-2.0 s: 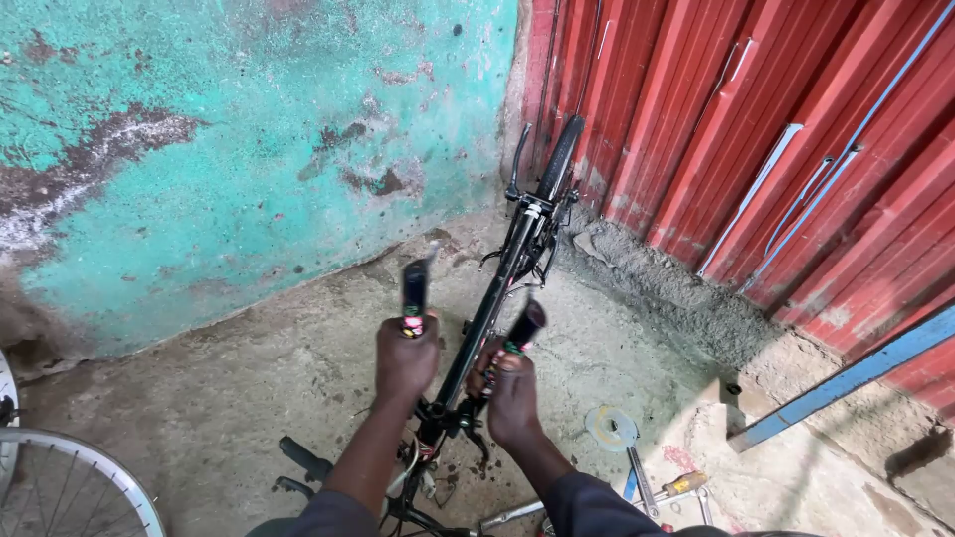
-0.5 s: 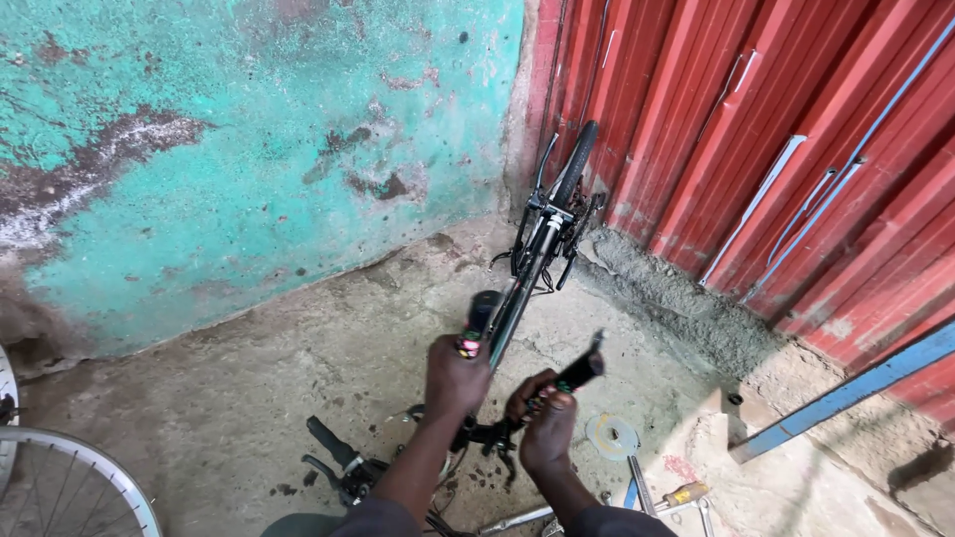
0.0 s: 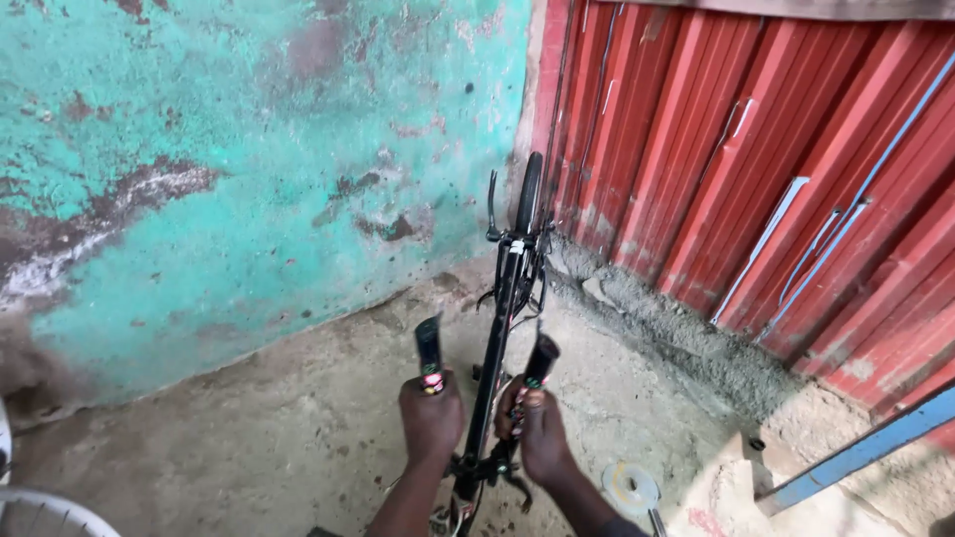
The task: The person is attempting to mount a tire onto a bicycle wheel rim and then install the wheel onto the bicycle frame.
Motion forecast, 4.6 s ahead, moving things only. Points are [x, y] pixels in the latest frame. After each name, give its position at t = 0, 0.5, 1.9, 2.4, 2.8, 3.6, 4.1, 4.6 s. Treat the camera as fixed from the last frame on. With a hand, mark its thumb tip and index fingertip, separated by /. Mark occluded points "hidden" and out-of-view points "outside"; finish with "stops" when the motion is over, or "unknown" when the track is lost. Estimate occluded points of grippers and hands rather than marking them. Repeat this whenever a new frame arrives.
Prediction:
black bicycle frame with rear wheel: [495, 351] [507, 328] [522, 390] [536, 395] [550, 367] [540, 350] [528, 356] [526, 362]
silver metal tube: outside outside outside outside outside outside [673, 494] hidden
left hand: [449, 374]/[453, 398] [475, 334]/[477, 363] [506, 435]/[515, 470] [504, 439]/[507, 474] [520, 431]/[516, 474] [488, 430]/[491, 461] [481, 440]/[486, 449] [505, 418]/[500, 448]
right hand: [540, 389]/[502, 413] [553, 353]/[525, 380] [610, 489]/[562, 482] [606, 508]/[559, 488] [609, 524]/[611, 536] outside [632, 535]/outside [712, 493]/[586, 441]

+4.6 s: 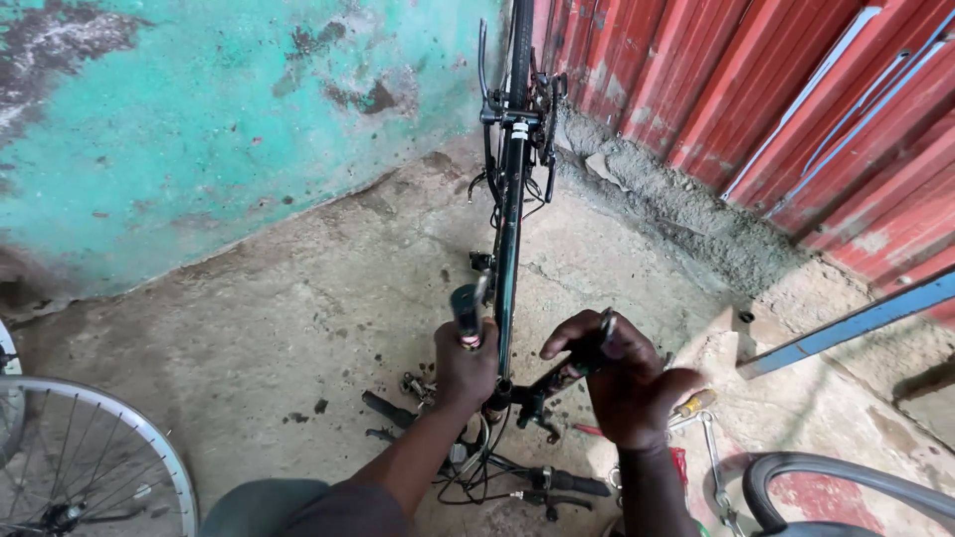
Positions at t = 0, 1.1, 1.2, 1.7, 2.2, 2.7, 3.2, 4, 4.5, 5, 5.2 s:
black bicycle frame with rear wheel: [507, 254] [512, 258] [516, 250] [515, 250] [519, 239] [524, 264] [512, 272] [520, 258] [524, 247] [489, 259] [500, 247]
left hand: [485, 314]/[480, 345] [511, 337]/[506, 361] [507, 331]/[504, 358] [507, 329]/[509, 346] [504, 332]/[506, 337] [534, 368]/[521, 316] [466, 359]/[481, 393] [528, 384]/[517, 358] [533, 368]/[521, 338] [481, 372]/[476, 366] [496, 370]/[490, 361]
right hand: [707, 393]/[569, 337] [591, 322]/[580, 329] [582, 311]/[572, 330] [584, 303]/[577, 318] [632, 337]/[590, 325] [745, 326]/[712, 274] [673, 355]/[572, 348] [602, 323]/[591, 352] [607, 318]/[597, 317] [521, 300]/[520, 329] [551, 305]/[543, 331]

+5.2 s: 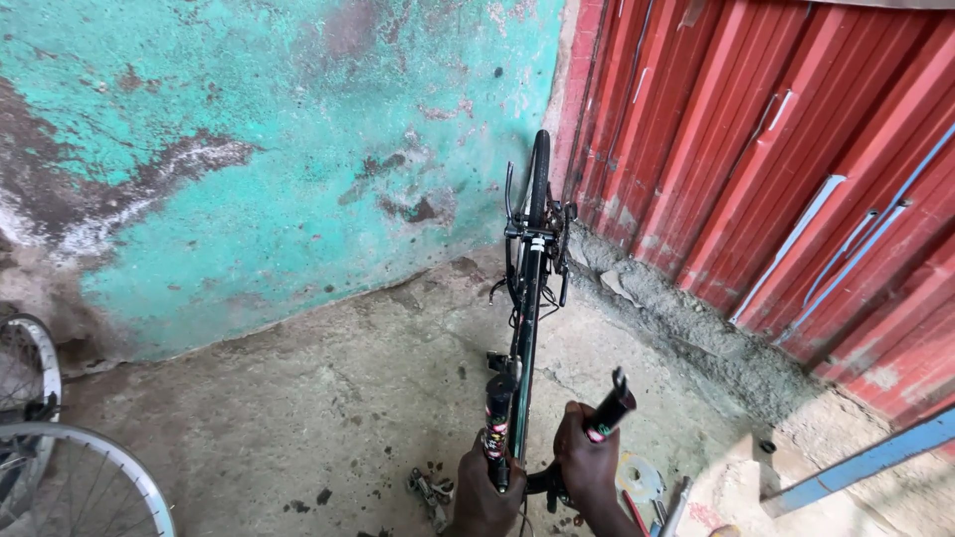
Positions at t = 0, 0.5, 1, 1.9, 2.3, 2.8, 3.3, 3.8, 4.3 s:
black bicycle frame with rear wheel: [527, 351] [546, 360] [535, 373] [544, 358] [539, 354] [542, 360] stops
left hand: [516, 466]/[511, 457] [547, 499]/[532, 469] [457, 485]/[460, 516] [533, 464]/[532, 472] [526, 459]/[527, 466] [543, 473]/[542, 476] [542, 481]/[542, 478] [544, 472]/[543, 470] [543, 482]/[539, 488]
right hand: [570, 408]/[562, 432] [589, 451]/[587, 470] [722, 466]/[684, 401] [578, 439]/[569, 468] [574, 429]/[565, 450] [611, 444]/[598, 468] [605, 441]/[597, 448] [598, 447]/[589, 450] [598, 451]/[585, 457]

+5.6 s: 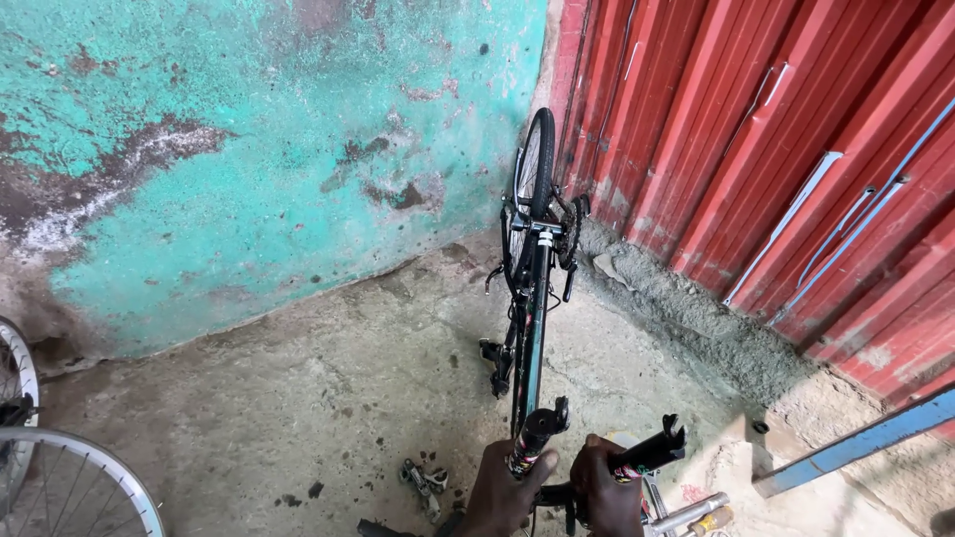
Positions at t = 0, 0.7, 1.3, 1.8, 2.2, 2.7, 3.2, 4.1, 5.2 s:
black bicycle frame with rear wheel: [533, 351] [533, 338] [538, 321] [541, 314] [541, 302] [539, 308] [529, 353] [537, 366] [532, 355]
left hand: [552, 456]/[543, 476] [506, 334]/[515, 363] [535, 334]/[543, 363] [542, 329]/[539, 367] [546, 319]/[542, 349] [537, 326]/[539, 341] [513, 309]/[531, 344] [553, 415]/[528, 437] [537, 394]/[529, 418]
right hand: [592, 446]/[582, 446] [549, 360]/[538, 379] [552, 348]/[524, 368] [557, 341]/[533, 371] [550, 323]/[531, 364] [546, 320]/[527, 353] [586, 357]/[571, 371] [611, 376]/[597, 421] [603, 382]/[591, 422]

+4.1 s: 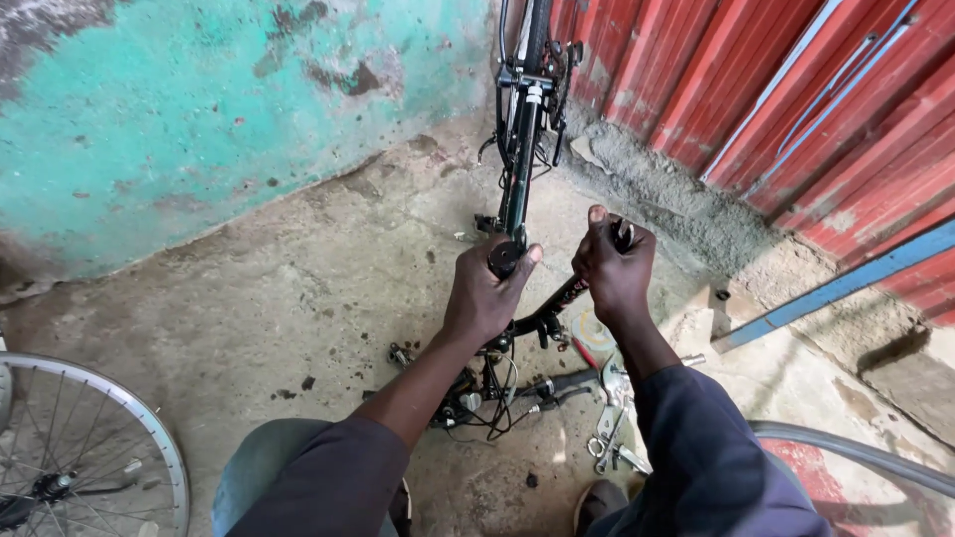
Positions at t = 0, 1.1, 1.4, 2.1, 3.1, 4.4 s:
black bicycle frame with rear wheel: [519, 201] [512, 192] [514, 203] [510, 194] [517, 179] [522, 192]
left hand: [539, 251]/[515, 278] [520, 235]/[514, 261] [521, 239]/[510, 265] [503, 275]/[501, 290] [527, 280]/[524, 294] [521, 285]/[521, 296]
right hand: [598, 207]/[584, 256] [590, 214]/[578, 258] [585, 217]/[579, 263] [583, 212]/[585, 240] [593, 254]/[581, 274] [577, 265]/[570, 284]

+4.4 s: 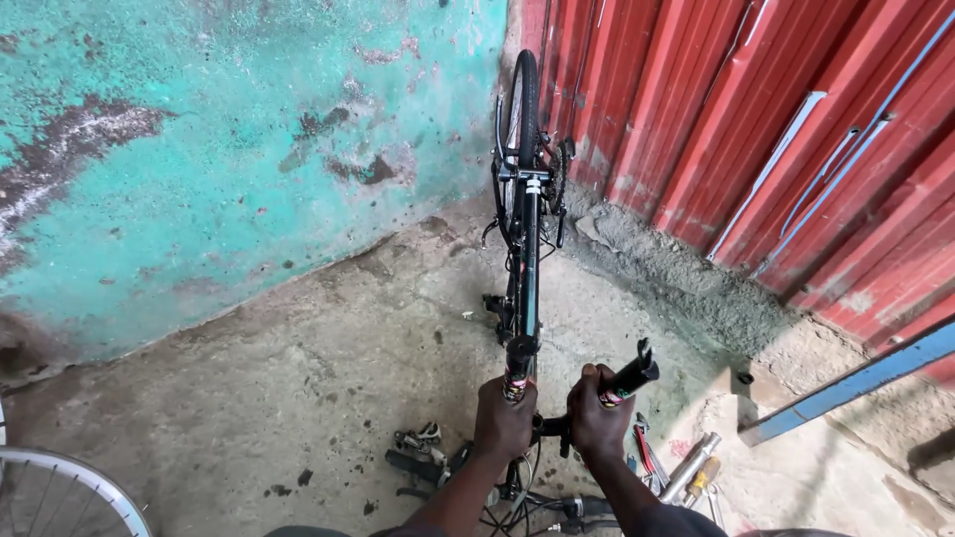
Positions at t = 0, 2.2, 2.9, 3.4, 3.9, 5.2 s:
black bicycle frame with rear wheel: [530, 295] [530, 254] [529, 242] [538, 239] [547, 254] [546, 288]
left hand: [530, 387]/[530, 398] [546, 274]/[539, 277] [535, 274]/[532, 271] [545, 265]/[534, 246] [494, 170]/[497, 186] [558, 329]/[548, 330]

